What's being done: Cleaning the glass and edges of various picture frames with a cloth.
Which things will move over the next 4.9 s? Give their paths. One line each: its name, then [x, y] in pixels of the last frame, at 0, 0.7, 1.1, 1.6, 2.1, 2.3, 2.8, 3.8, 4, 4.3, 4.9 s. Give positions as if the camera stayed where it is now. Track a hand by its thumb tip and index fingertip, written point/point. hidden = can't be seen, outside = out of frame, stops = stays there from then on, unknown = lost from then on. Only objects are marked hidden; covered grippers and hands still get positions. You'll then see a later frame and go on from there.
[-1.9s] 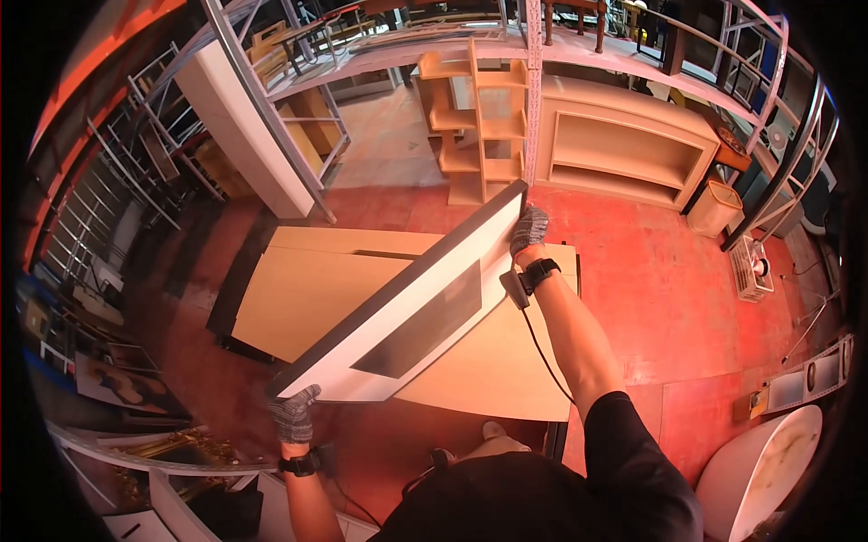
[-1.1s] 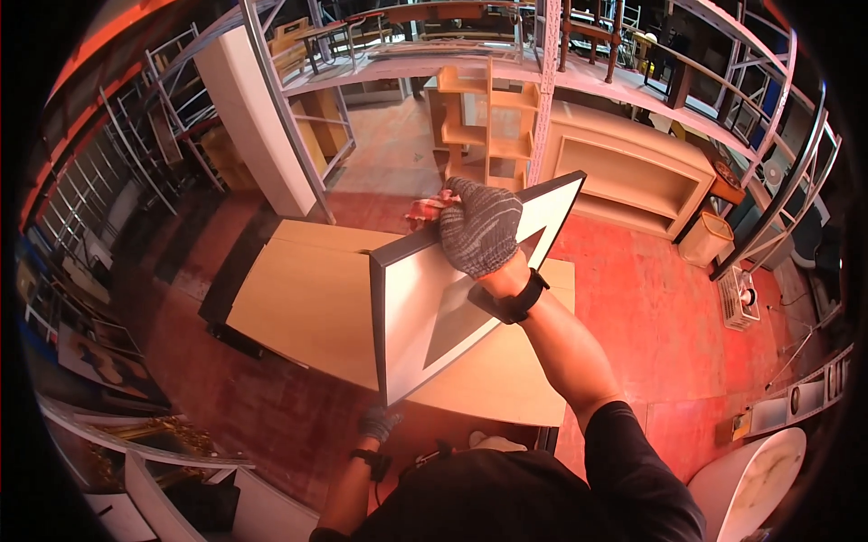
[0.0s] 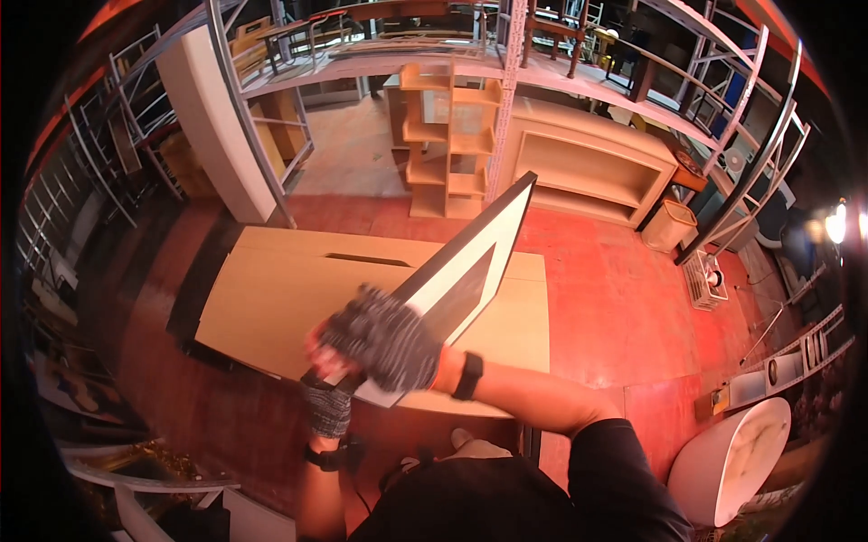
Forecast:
black picture frame with white mat: [454, 291] [436, 310] [425, 306] [427, 334] [447, 350] [449, 346] stops
red checkered cloth: [328, 355] [416, 272] [516, 243] [506, 276] [516, 299] [513, 298] [455, 321] [411, 333] [397, 318] [377, 331] [373, 328]
left hand: [352, 373]/[344, 366] [363, 377]/[349, 361] [364, 392]/[349, 384] [353, 371]/[345, 366] [371, 371]/[358, 365] [374, 370]/[354, 354] [379, 366]/[361, 349] stops
right hand: [365, 351]/[345, 326] [434, 265]/[424, 251] [512, 234]/[506, 236] [508, 284]/[503, 271] [520, 302]/[516, 299] [514, 291]/[509, 298] [451, 321]/[447, 314] [415, 335]/[412, 321] [405, 340]/[396, 328] [386, 348]/[374, 341] [387, 351]/[373, 341]

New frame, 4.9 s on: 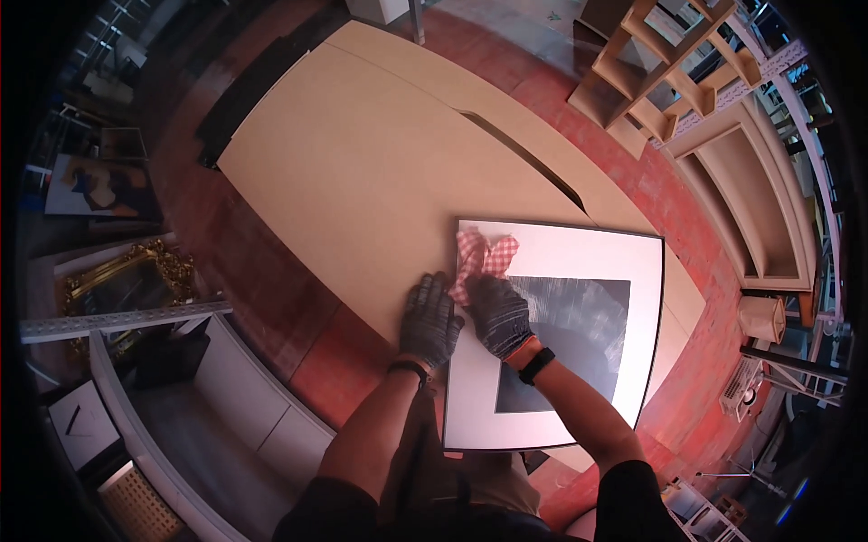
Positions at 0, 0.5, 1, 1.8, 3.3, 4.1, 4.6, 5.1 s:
red checkered cloth: [480, 260] [485, 209] [579, 230] [658, 252] [465, 423] [461, 417] [473, 211] [490, 259]
left hand: [458, 320]/[446, 285] [449, 318]/[440, 280] [445, 318]/[438, 281] [434, 314]/[430, 279] [452, 302]/[444, 270] [453, 304]/[452, 277] [456, 309]/[451, 280] [458, 313]/[449, 279]
right hand: [481, 303]/[470, 279] [484, 235]/[484, 225] [567, 236]/[567, 229] [649, 275]/[651, 272] [452, 452]/[449, 440] [455, 439]/[449, 431] [474, 253]/[470, 245] [501, 284]/[494, 272]

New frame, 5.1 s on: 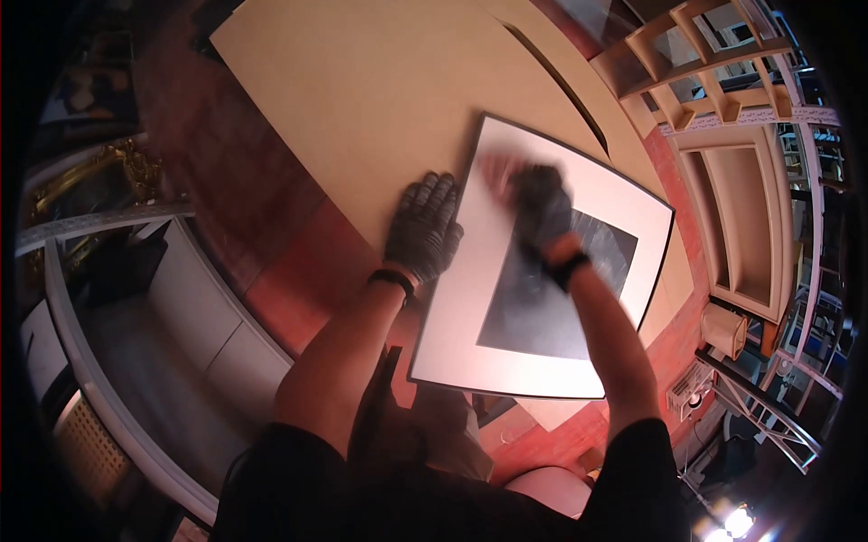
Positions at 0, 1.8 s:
red checkered cloth: [503, 176] [546, 358]
right hand: [509, 206]/[505, 191] [539, 380]/[539, 367]

